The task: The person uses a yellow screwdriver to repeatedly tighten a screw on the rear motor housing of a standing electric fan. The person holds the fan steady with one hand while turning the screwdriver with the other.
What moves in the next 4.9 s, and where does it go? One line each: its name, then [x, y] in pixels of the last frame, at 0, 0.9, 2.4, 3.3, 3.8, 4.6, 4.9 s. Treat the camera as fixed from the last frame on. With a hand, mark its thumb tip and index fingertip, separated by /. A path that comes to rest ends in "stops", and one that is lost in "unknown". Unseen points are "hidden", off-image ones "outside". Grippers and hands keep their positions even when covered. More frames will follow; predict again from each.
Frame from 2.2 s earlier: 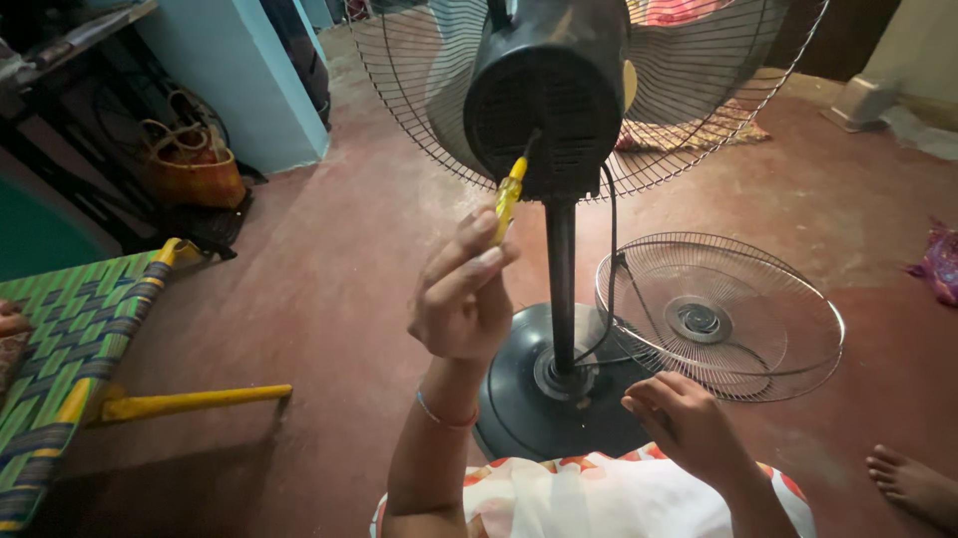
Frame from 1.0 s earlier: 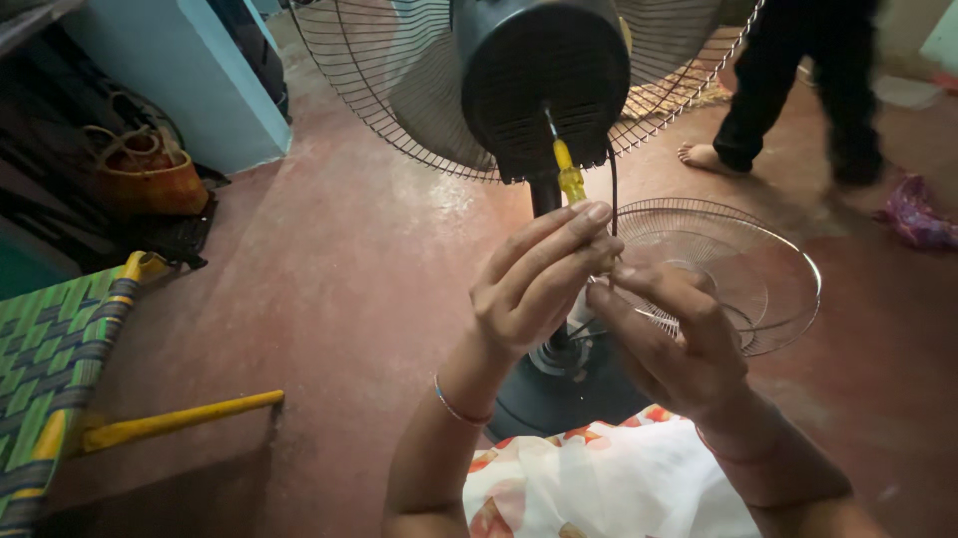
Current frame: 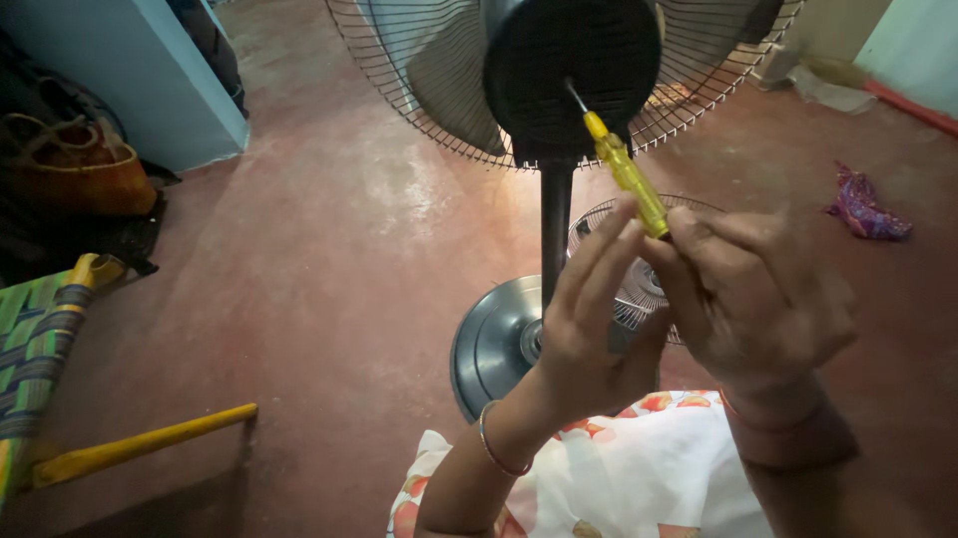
yellow screwdriver: [620, 161] [576, 161] [573, 118] hidden hidden [577, 167] [579, 166]
left hand: [663, 302]/[626, 229] [574, 215]/[570, 188] [551, 176]/[547, 157] [552, 149]/[555, 125] [566, 161]/[575, 133] [581, 163]/[592, 131] [577, 157]/[586, 128]
right hand: [641, 225]/[681, 219] [606, 246]/[571, 227] [604, 201]/[616, 191] [634, 175]/[638, 172] [642, 201]/[641, 196] [637, 198]/[641, 197] [601, 202]/[620, 173]

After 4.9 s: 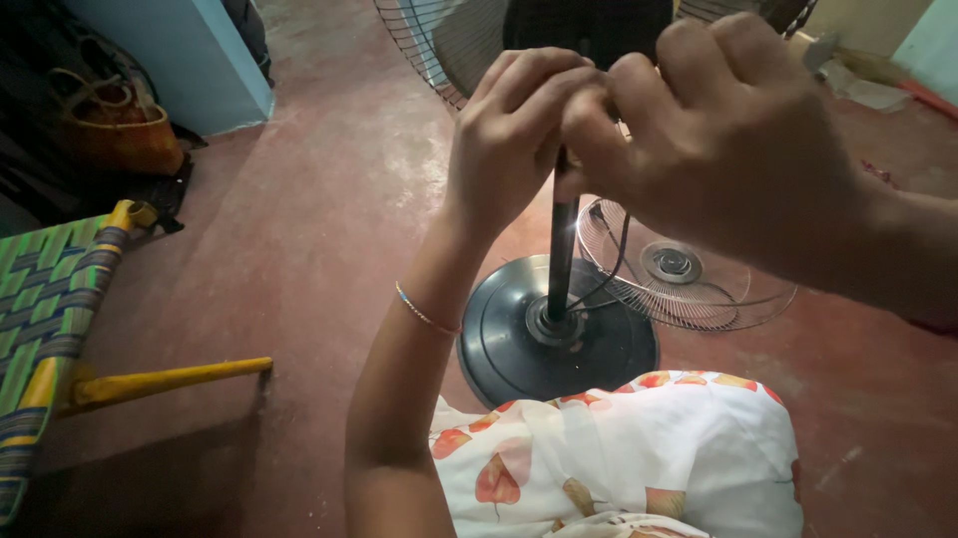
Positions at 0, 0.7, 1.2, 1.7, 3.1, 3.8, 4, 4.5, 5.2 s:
yellow screwdriver: [586, 106] [590, 107] [579, 104] [606, 86] [599, 99] [594, 92] [589, 92] [594, 96] [717, 261]
left hand: [586, 102]/[596, 71] [588, 95]/[591, 63] [596, 122]/[573, 89] [587, 166]/[561, 155] [598, 154]/[573, 130] [580, 154]/[563, 128] [584, 146]/[569, 126] [573, 154]/[554, 130] [585, 133]/[592, 101]
right hand: [603, 137]/[621, 106] [593, 206]/[578, 168] [590, 199]/[573, 159] [580, 202]/[585, 160] [573, 195]/[583, 168] [562, 198]/[561, 168] [563, 192]/[567, 172] [556, 197]/[563, 170] [729, 295]/[772, 294]

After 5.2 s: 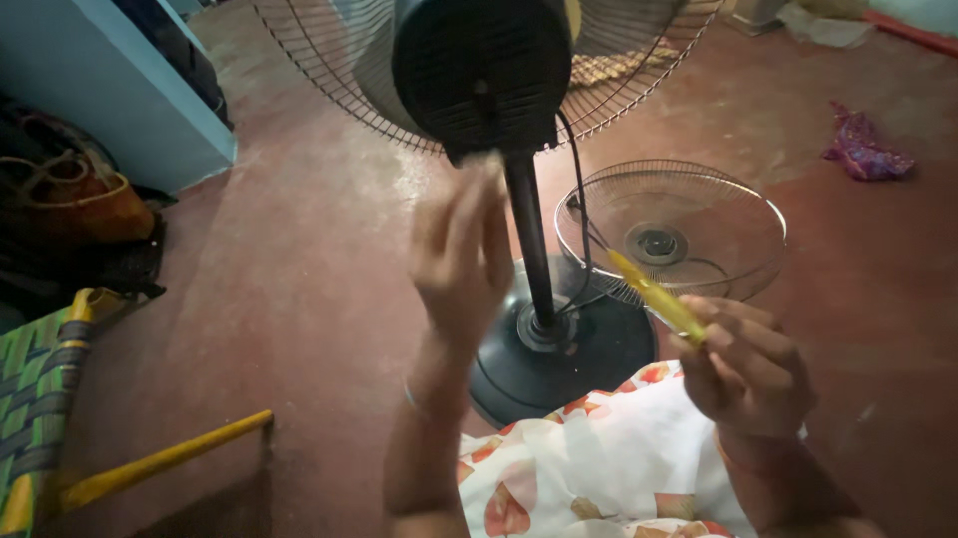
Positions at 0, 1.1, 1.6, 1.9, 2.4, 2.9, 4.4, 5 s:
yellow screwdriver: [656, 297] [669, 325] [604, 332] [587, 345] [577, 348] [596, 328] hidden hidden
small dark screw: [481, 87] [454, 302] [500, 358] [489, 389] [488, 399] [538, 382] [471, 58] [467, 56]
left hand: [496, 192]/[492, 165] [446, 299]/[461, 294] [482, 359]/[507, 364] [472, 385]/[497, 399] [481, 395]/[498, 422] [533, 396]/[524, 385] [553, 368]/[543, 356] [548, 364]/[538, 353]
right hand: [675, 330]/[713, 329] [727, 332]/[750, 317] [649, 324]/[670, 314] [627, 341]/[644, 330] [613, 347]/[627, 334] [618, 339]/[622, 333] [487, 72]/[480, 78] [480, 73]/[476, 73]

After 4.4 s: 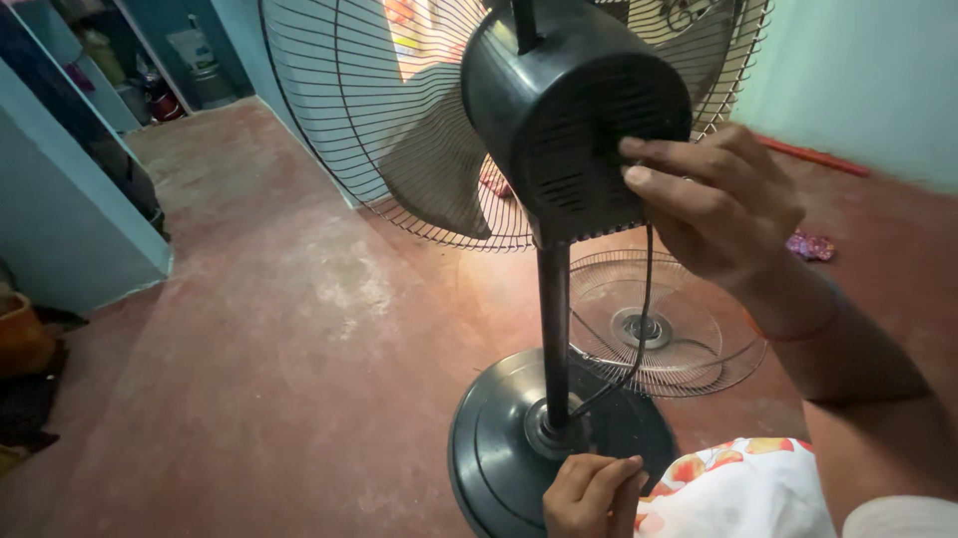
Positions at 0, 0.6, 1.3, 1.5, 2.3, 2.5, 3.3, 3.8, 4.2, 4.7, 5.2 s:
yellow screwdriver: hidden hidden hidden [772, 308] [691, 183] [677, 185] [695, 229] [670, 256] [650, 262] [662, 259] [652, 253]
small dark screw: [620, 155] [600, 154] [611, 174] stops
black pedestal fan: [576, 127] [576, 127] [576, 127] [576, 127] [576, 127] [576, 127] [576, 127] [617, 144] [612, 154] stops
left hand: [642, 475]/[633, 462] [633, 470]/[623, 458] [627, 469]/[618, 459] [628, 469]/[619, 457] [623, 469]/[614, 459] [619, 465]/[611, 455] [566, 358]/[568, 333] [626, 99]/[616, 58] [612, 103]/[604, 74] [607, 109]/[599, 78] [602, 111]/[594, 80]
right hand: [629, 168]/[643, 172] [607, 170]/[615, 169] [776, 313]/[786, 270] [765, 342]/[794, 289] [705, 222]/[751, 211] [663, 242]/[706, 213] [680, 272]/[747, 309] [666, 339]/[698, 299] [645, 329]/[681, 314] [647, 328]/[691, 308] [637, 319]/[666, 297]

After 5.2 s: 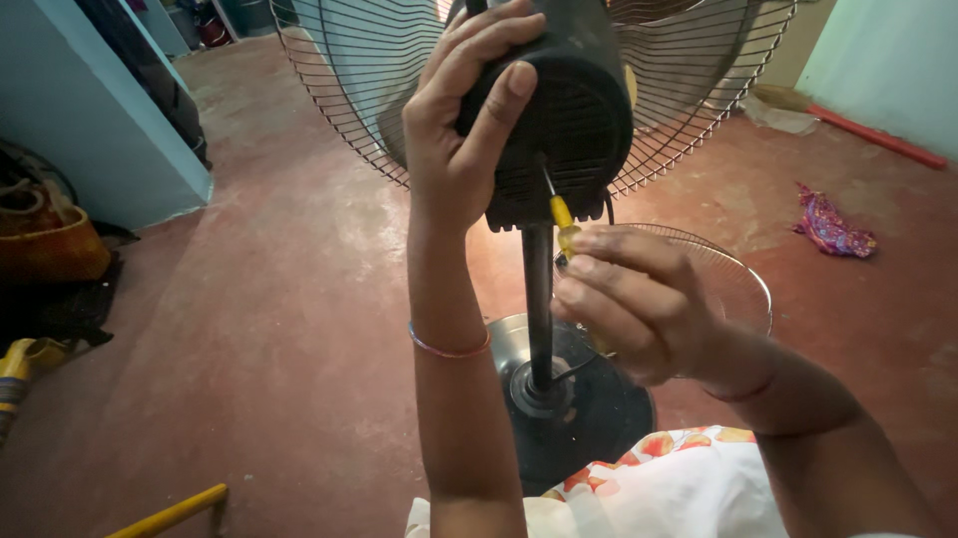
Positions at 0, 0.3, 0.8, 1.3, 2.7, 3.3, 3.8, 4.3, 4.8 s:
yellow screwdriver: [566, 232] [550, 226] [537, 261] [557, 250] [556, 242] [620, 218] [545, 265] [661, 342] [686, 332]
black pedestal fan: [554, 127] [553, 128] [555, 128] [559, 129] [555, 120] [564, 109] [593, 118] [597, 130] [588, 133]
left hand: [527, 76]/[527, 39] [525, 73]/[526, 40] [529, 78]/[530, 42] [533, 78]/[534, 38] [527, 73]/[531, 38] [540, 64]/[537, 41] [587, 48]/[563, 40] [600, 88]/[570, 45] [592, 144]/[557, 59]
right hand: [549, 296]/[566, 278] [535, 315]/[563, 327] [511, 347]/[528, 342] [552, 362]/[548, 357] [531, 329]/[521, 318] [629, 217]/[662, 194] [546, 295]/[556, 294] [676, 351]/[694, 340] [688, 346]/[746, 300]

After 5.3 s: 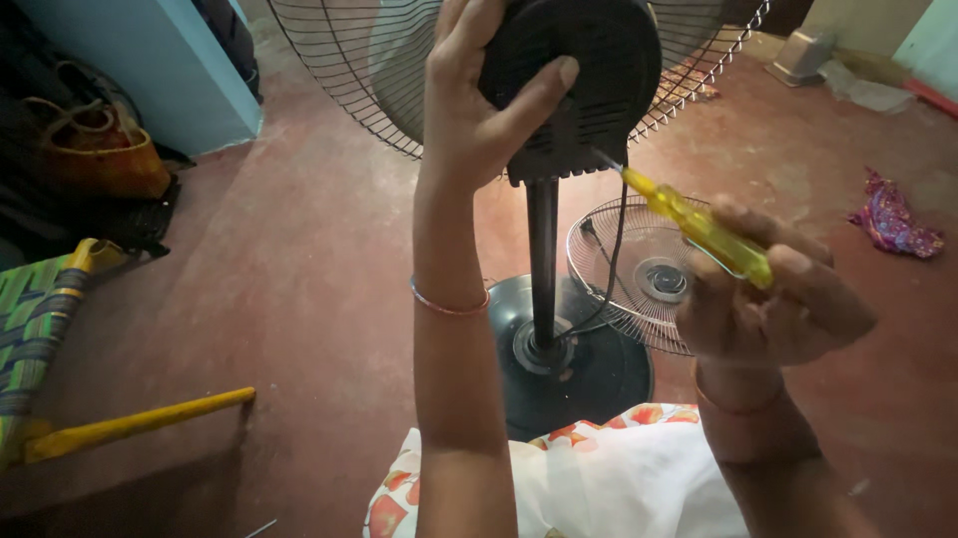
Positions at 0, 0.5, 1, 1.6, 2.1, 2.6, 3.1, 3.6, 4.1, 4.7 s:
yellow screwdriver: [692, 221] [659, 187] [646, 194] [620, 183] [630, 185] [637, 190] [618, 178] [601, 185] stops
black pedestal fan: [576, 82] [567, 82] [574, 84] [577, 72] [579, 68] stops
left hand: [572, 65]/outside [547, 71]/outside [567, 85]/outside [559, 79]/outside [577, 86]/outside stops
right hand: [713, 249]/[795, 256] [671, 222]/[754, 230] [642, 228]/[747, 245] [634, 246]/[661, 252] [663, 261]/[660, 259] [651, 243]/[662, 264] [636, 270]/[633, 272] [597, 272]/[596, 278] [598, 307]/[600, 298] [612, 263]/[625, 276]

